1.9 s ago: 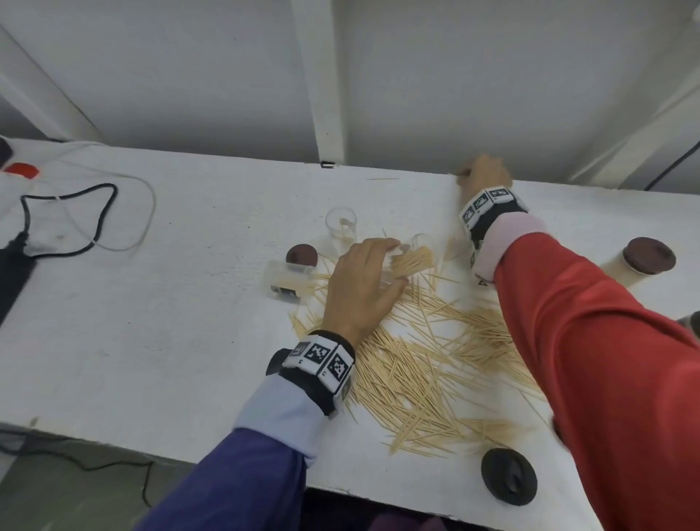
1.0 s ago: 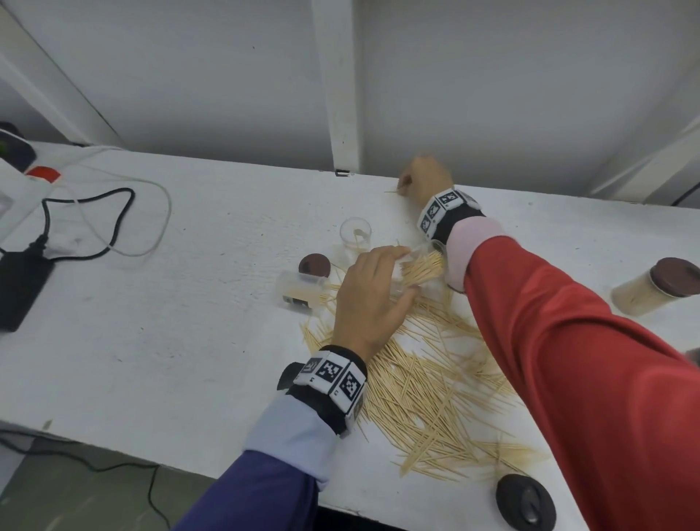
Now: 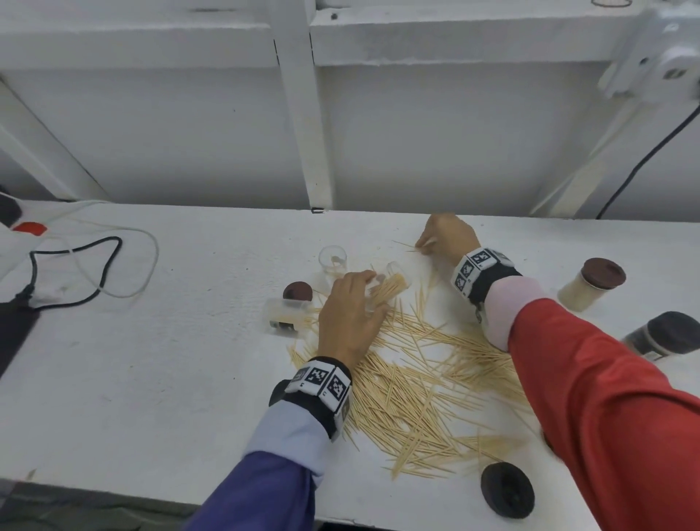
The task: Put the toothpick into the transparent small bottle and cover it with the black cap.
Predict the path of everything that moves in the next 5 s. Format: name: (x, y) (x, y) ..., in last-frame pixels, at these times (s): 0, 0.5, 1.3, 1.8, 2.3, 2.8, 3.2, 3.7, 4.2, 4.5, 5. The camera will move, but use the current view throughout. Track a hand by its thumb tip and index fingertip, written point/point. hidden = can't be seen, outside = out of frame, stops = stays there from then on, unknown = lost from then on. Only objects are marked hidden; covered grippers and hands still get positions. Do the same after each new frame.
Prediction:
few toothpicks: (413, 247) (413, 243) (409, 237) (406, 231) (405, 265) hidden hidden hidden hidden hidden hidden
left hand: (386, 304)/(372, 273) (388, 306)/(374, 275) (390, 305)/(376, 275) (393, 306)/(377, 275) (394, 301)/(378, 271) (392, 303)/(377, 273) (384, 297)/(379, 261) (386, 302)/(382, 267) (382, 304)/(377, 272) stops
right hand: (426, 250)/(420, 246) (430, 241)/(420, 242) (420, 238)/(410, 243) (403, 231)/(398, 223) (407, 266)/(401, 253) (410, 263)/(399, 250) (395, 284)/(395, 260) (403, 272)/(397, 260) (403, 341)/(415, 313) (420, 331)/(426, 334) (425, 325)/(427, 330)

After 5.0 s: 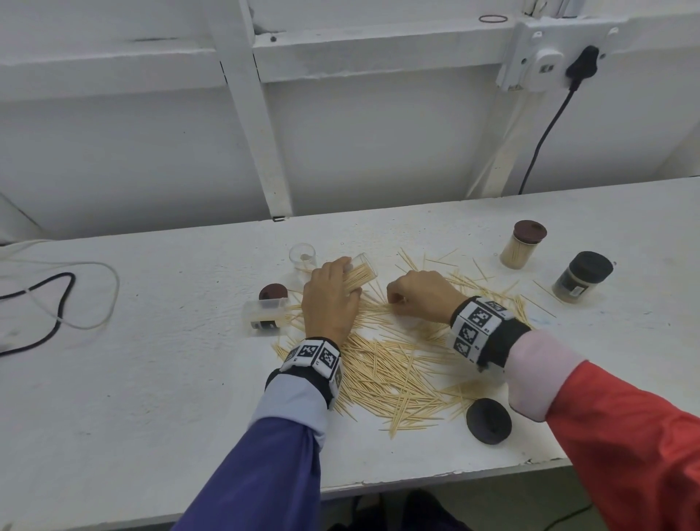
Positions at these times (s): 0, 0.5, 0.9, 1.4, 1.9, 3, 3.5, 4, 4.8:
small transparent bottle with toothpicks: (357, 273) (355, 276) (369, 284) (371, 281) (375, 280) (369, 271) (370, 280) stops
small bunch of toothpicks: (383, 301) (404, 269) (381, 275) (380, 275) (378, 272) hidden hidden hidden hidden
left hand: (357, 290)/(346, 260) (351, 293)/(347, 265) (368, 297)/(363, 269) (375, 296)/(364, 267) (382, 298)/(366, 266) (373, 293)/(358, 250) (370, 295)/(362, 264) stops
right hand: (395, 300)/(398, 305) (410, 273)/(411, 275) (388, 277)/(388, 278) (390, 273)/(385, 255) (383, 265)/(382, 259) (379, 287)/(380, 259) (436, 255)/(429, 241) (435, 290)/(446, 302) (432, 310)/(426, 308)

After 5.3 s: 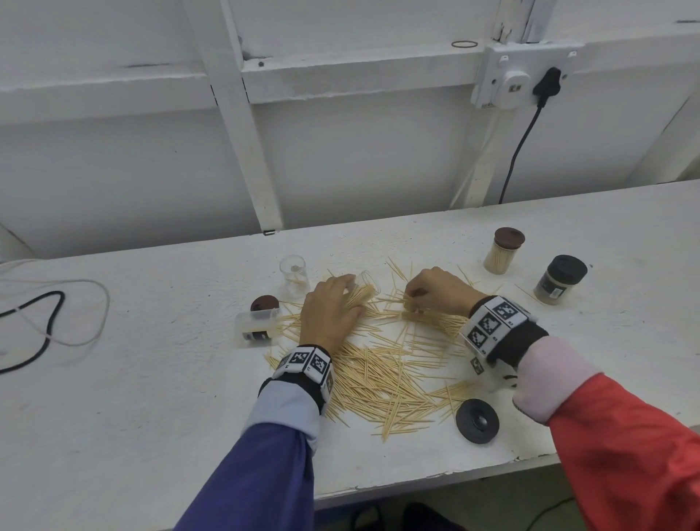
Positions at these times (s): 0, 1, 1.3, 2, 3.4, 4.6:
small transparent bottle with toothpicks: (361, 291) (371, 290) (371, 288) (373, 294) (366, 289) (378, 282)
bunch of toothpicks: (400, 300) (395, 238) (382, 259) (378, 285) hidden hidden
left hand: (362, 306)/(352, 279) (377, 309)/(365, 288) (378, 306)/(362, 281) (383, 310)/(368, 280) (382, 300)/(367, 278) (379, 298)/(363, 275)
right hand: (412, 303)/(417, 312) (389, 242)/(386, 238) (375, 258)/(374, 248) (381, 246)/(364, 255) (370, 258)/(359, 255) (364, 306)/(363, 249)

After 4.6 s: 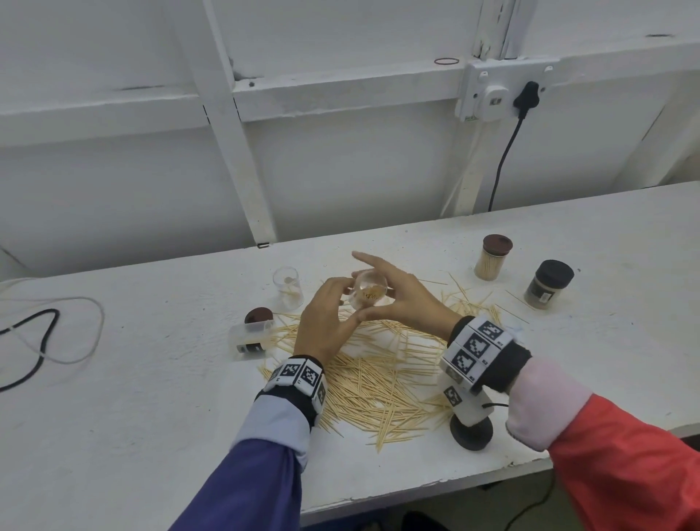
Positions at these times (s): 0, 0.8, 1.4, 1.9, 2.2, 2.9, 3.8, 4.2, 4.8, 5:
small transparent bottle with toothpicks: (369, 291) (464, 290) (479, 279) (474, 281) (463, 286) (450, 294) (433, 309) (432, 316) (438, 308) (442, 309)
bunch of toothpicks: hidden hidden hidden hidden hidden (409, 306) (407, 238) (421, 243) (433, 259) (438, 267)
left hand: (370, 306)/(354, 285) (364, 318)/(369, 311) (390, 319)/(396, 307) (429, 331)/(432, 309) (420, 326)/(421, 326) (399, 301)/(397, 306) (407, 251)/(420, 255) (424, 258)/(435, 262) (436, 270)/(449, 274) (442, 276)/(456, 265)
right hand: (355, 315)/(353, 259) (447, 300)/(456, 274) (459, 284)/(475, 262) (455, 285)/(470, 266) (442, 291)/(458, 272) (432, 302)/(446, 281) (417, 323)/(424, 298) (412, 329)/(419, 292) (418, 319)/(423, 280) (423, 317)/(426, 281)

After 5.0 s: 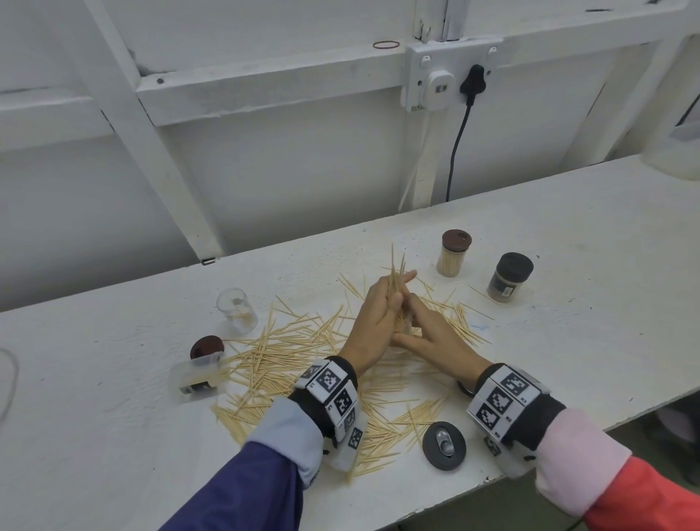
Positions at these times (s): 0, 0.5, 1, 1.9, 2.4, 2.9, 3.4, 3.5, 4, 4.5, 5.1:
small transparent bottle with toothpicks: (404, 321) (400, 322) (395, 324) (393, 321) (397, 317) (384, 318) (382, 314) (381, 319) (388, 313) (417, 303) (415, 309)
bunch of toothpicks: (396, 276) (401, 308) (397, 314) hidden hidden hidden hidden hidden hidden hidden hidden
left hand: (400, 286)/(415, 272) (399, 290)/(409, 291) (390, 293)/(404, 293) (399, 304)/(395, 288) (392, 304)/(375, 285) (366, 291)/(368, 289) (361, 292)/(369, 292) (362, 294)/(370, 291) (362, 294)/(372, 284) (338, 294)/(358, 272) (336, 309)/(346, 310)
right hand: (385, 333)/(385, 290) (381, 333)/(383, 300) (378, 336)/(382, 292) (380, 338)/(386, 304) (379, 339)/(390, 289) (396, 332)/(388, 300) (399, 330)/(392, 299) (391, 337)/(386, 302) (387, 331)/(388, 293) (401, 317)/(418, 289) (398, 320)/(413, 298)

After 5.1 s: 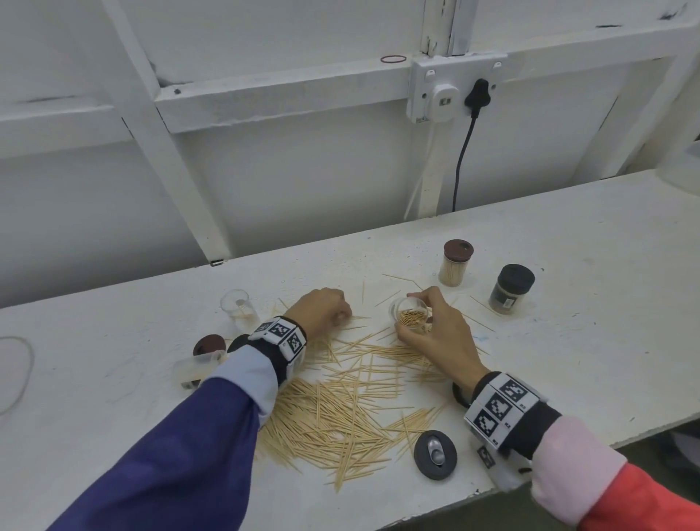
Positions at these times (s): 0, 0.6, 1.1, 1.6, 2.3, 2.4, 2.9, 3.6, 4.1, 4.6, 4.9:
small transparent bottle with toothpicks: (412, 316) (409, 316) (406, 317) (408, 315) (391, 327) (393, 329) (398, 325) (420, 301) stops
small bunch of toothpicks: hidden (364, 348) (365, 345) (353, 319) (391, 279) (393, 282) (394, 295) hidden hidden hidden hidden
left hand: (336, 314)/(346, 315) (355, 348)/(350, 337) (352, 335)/(347, 339) (347, 320)/(349, 327) (390, 292)/(397, 293) (391, 299)/(398, 297) (396, 305)/(401, 302) (382, 318)/(386, 306) (399, 359)/(400, 326) (406, 348)/(399, 347) (389, 338)/(385, 337)
right hand: (395, 326)/(412, 305) (391, 326)/(409, 309) (390, 327)/(405, 308) (390, 322)/(404, 304) (376, 340)/(383, 316) (376, 340)/(383, 315) (381, 336)/(389, 314) (402, 305)/(419, 290) stops

